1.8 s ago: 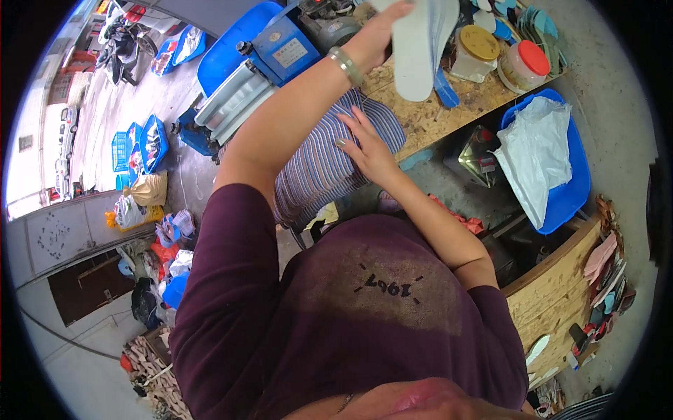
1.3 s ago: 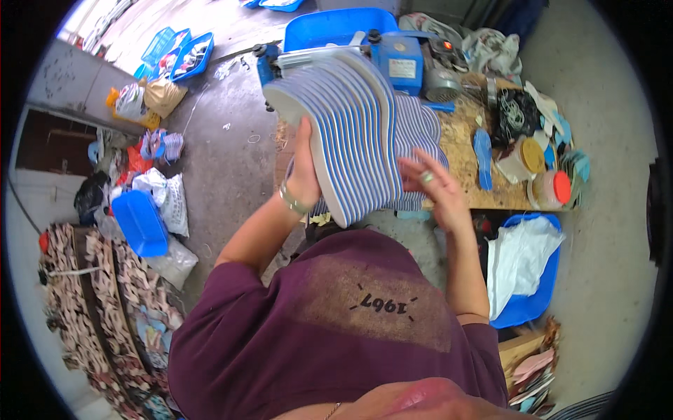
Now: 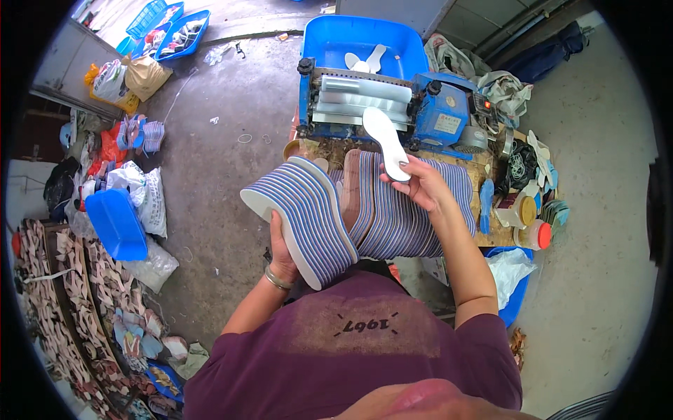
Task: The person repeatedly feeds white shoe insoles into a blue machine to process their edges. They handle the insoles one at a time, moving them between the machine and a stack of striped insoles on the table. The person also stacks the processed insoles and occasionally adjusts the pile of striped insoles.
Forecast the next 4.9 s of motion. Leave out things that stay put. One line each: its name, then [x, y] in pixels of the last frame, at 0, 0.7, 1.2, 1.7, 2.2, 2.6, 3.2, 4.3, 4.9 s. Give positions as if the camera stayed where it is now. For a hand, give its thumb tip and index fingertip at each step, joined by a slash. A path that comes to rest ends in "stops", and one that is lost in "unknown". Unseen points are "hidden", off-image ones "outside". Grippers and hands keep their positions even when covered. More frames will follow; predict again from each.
stack of striped insoles: [305, 220] [309, 213] [314, 225] [311, 242] [372, 198] stops
white insole: [387, 143] [377, 132] [377, 132] [377, 132] hidden hidden hidden hidden hidden
white insole: hidden hidden [348, 207] [391, 126] [382, 122] [382, 115] [391, 93] hidden hidden
white insole: hidden hidden hidden hidden hidden hidden [399, 158] [382, 120] [385, 117]
left hand: [271, 209]/[305, 198] [277, 206]/[306, 191] [284, 217]/[315, 201] [279, 240]/[313, 211] [343, 193]/[365, 175] [340, 184]/[365, 169] stops
right hand: [404, 164]/[391, 153] [389, 128]/[389, 121] [370, 233]/[360, 207] [404, 134]/[393, 127] [392, 135]/[379, 126] [388, 128]/[382, 116] [427, 174]/[422, 152] [396, 131]/[385, 122] [397, 135]/[393, 120]

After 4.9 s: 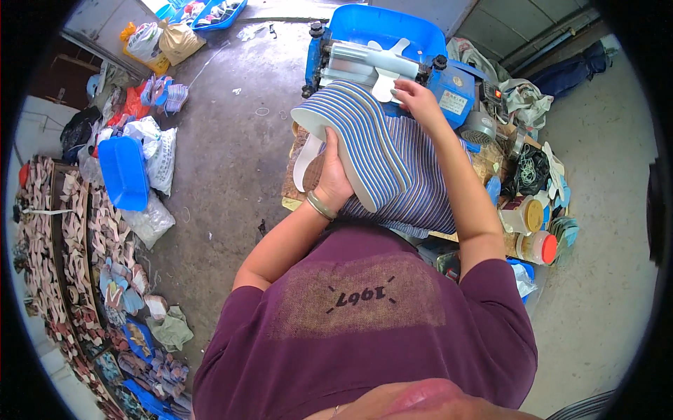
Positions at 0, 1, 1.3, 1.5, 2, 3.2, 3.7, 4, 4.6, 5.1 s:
stack of striped insoles: [355, 144] [356, 145] [356, 144] [355, 144] [354, 145] [354, 148] [287, 158] [219, 182] [254, 156] [282, 90]
white insole: [386, 82] [392, 46] hidden hidden hidden hidden hidden hidden hidden hidden
white insole: [305, 162] [305, 160] [305, 160] [304, 160] [308, 158] [310, 156] [304, 142] [301, 135] stops
white insole: hidden hidden hidden hidden hidden [396, 88] [385, 86] [382, 84] [365, 52] hidden
white insole: hidden hidden hidden hidden hidden hidden hidden hidden [284, 136] [405, 101]
left hand: [327, 128]/[359, 122] [329, 128]/[358, 123] [329, 127]/[360, 124] [329, 127]/[360, 123] [325, 127]/[357, 125] [330, 129]/[368, 126] [257, 134]/[307, 118] [197, 168]/[232, 155] [235, 136]/[273, 138] [278, 63]/[311, 82]
right hand: [394, 97]/[394, 85] [404, 102]/[399, 94] [398, 98]/[392, 91] [395, 95]/[389, 88] [389, 97]/[388, 88] [406, 102]/[401, 101] [403, 94]/[400, 95] [404, 94]/[411, 87] [306, 176]/[311, 156] [426, 125]/[427, 119]

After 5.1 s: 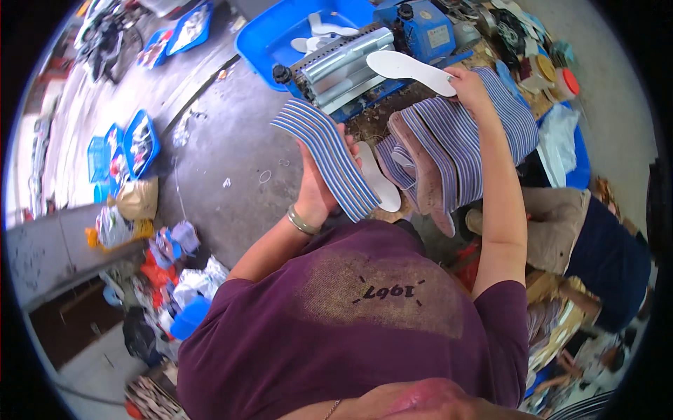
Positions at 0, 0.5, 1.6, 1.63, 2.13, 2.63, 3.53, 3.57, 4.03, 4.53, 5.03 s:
stack of striped insoles: [328, 157] [275, 130] [296, 134] [296, 133] [308, 133] [303, 141] [307, 138] [307, 139] [314, 137] [306, 136] [306, 136]
white insole: [412, 70] [405, 71] [381, 61] [375, 57] [334, 33] hidden hidden hidden hidden hidden hidden
white insole: hidden hidden hidden hidden [346, 82] [404, 73] [365, 55] [365, 55] [365, 55] hidden hidden
white insole: hidden hidden hidden hidden hidden hidden hidden hidden [330, 109] [319, 100] [407, 75]
left hand: [296, 139]/[342, 127] [247, 114]/[290, 105] [263, 119]/[309, 109] [263, 119]/[309, 108] [280, 117]/[324, 108] [277, 125]/[320, 117] [278, 125]/[320, 118] [278, 124]/[320, 117] [289, 120]/[330, 117] [289, 121]/[321, 117] [288, 122]/[321, 119]
right hand: [450, 77]/[442, 71] [438, 80]/[434, 76] [403, 86]/[406, 69] [396, 88]/[400, 70] [397, 113]/[392, 95] [436, 83]/[432, 76] [380, 92]/[384, 80] [373, 108]/[374, 92] [360, 168]/[355, 144] [349, 157]/[350, 134] [432, 84]/[427, 80]

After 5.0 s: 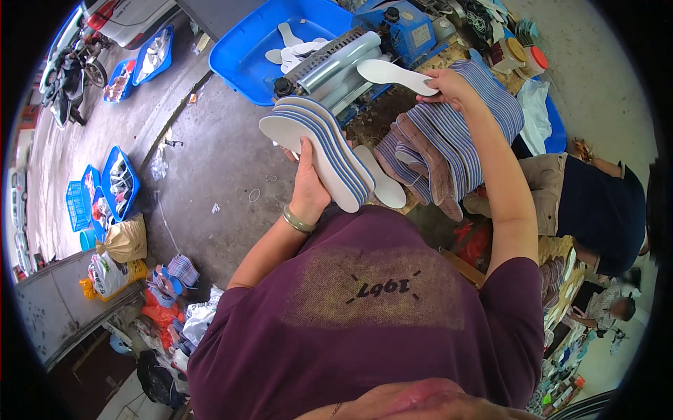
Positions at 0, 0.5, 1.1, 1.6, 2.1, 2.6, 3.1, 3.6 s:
stack of striped insoles: [322, 149] [322, 146] [291, 125] [300, 132] [302, 137] [302, 134] [299, 144] [300, 147]
white insole: [397, 76] [380, 70] [348, 44] [348, 44] hidden hidden hidden hidden
white insole: hidden hidden hidden [303, 126] [311, 122] [339, 98] [376, 74] [359, 63]
white insole: hidden hidden hidden hidden hidden [308, 125] [305, 139] [313, 132]
left hand: [302, 137]/[333, 129] [313, 138]/[336, 128] [280, 140]/[317, 109] [312, 140]/[319, 121] [326, 143]/[324, 134] [321, 148]/[320, 138] [301, 148]/[322, 141] [325, 149]/[326, 137]
right hand: [426, 83]/[418, 79] [398, 83]/[404, 65] [344, 158]/[338, 117] [346, 157]/[334, 147] [354, 165]/[342, 135] [383, 139]/[367, 107] [402, 96]/[404, 84] [355, 174]/[346, 126]

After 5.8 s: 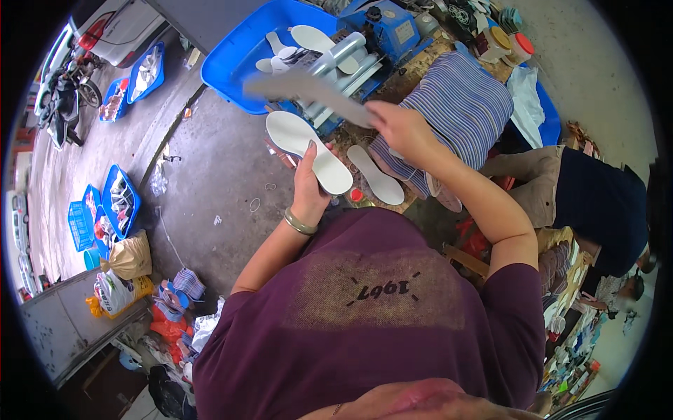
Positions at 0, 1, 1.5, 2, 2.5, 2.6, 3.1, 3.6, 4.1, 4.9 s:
white insole: [316, 94] [375, 68] [344, 58] [344, 58] hidden hidden hidden hidden hidden hidden
white insole: [309, 150] [317, 140] [319, 136] [312, 128] [386, 72] [380, 70] [355, 62] [323, 47] [323, 47] hidden
white insole: hidden [327, 173] [328, 171] [317, 153] [311, 148] [310, 150] [316, 150] [330, 148] [287, 139] [369, 69]
left hand: [311, 144]/[329, 146] [318, 146]/[326, 132] [320, 143]/[323, 136] [328, 147]/[330, 144] [328, 152]/[328, 146] [328, 155]/[329, 149] [333, 158]/[333, 149] [349, 167]/[342, 151] [317, 146]/[326, 132] [295, 155]/[313, 175]
right hand: [372, 126]/[365, 112] [403, 70]/[402, 72] [354, 142]/[352, 130] [371, 132]/[359, 117] [408, 72]/[404, 75] [401, 71]/[399, 74] [372, 78]/[374, 71] [347, 118]/[336, 112] [338, 171]/[331, 131] [406, 87]/[410, 76]

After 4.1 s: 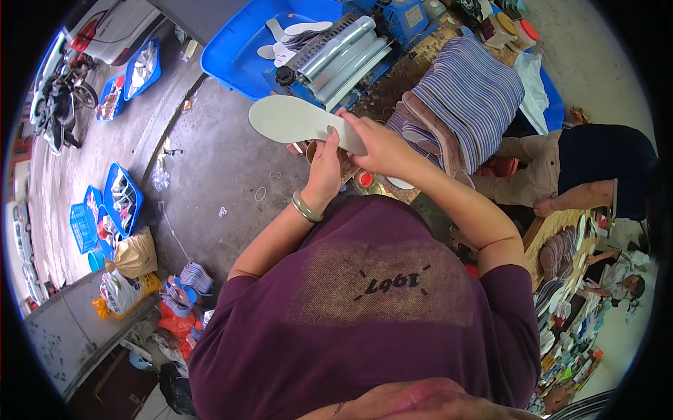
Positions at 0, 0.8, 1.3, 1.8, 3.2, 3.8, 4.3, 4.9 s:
white insole: [305, 123] [383, 52] [371, 50] [362, 35] hidden hidden hidden hidden
stack of striped insoles: hidden hidden hidden hidden [413, 67] [359, 124] [389, 118] [428, 124]
white insole: hidden hidden hidden hidden hidden hidden [403, 106] [519, 141]
left hand: [333, 130]/[341, 117] [310, 141]/[329, 161] [311, 142]/[328, 159] [392, 146]/[396, 129] [416, 91]/[418, 74] [363, 128]/[380, 118] [370, 115]/[383, 108] [429, 115]/[443, 118]
right hand: [355, 156]/[347, 115] [418, 71]/[420, 60] [392, 70]/[399, 51] [514, 86]/[527, 80] [490, 143]/[493, 129] [398, 179]/[394, 138] [410, 179]/[416, 131] [513, 192]/[520, 175]

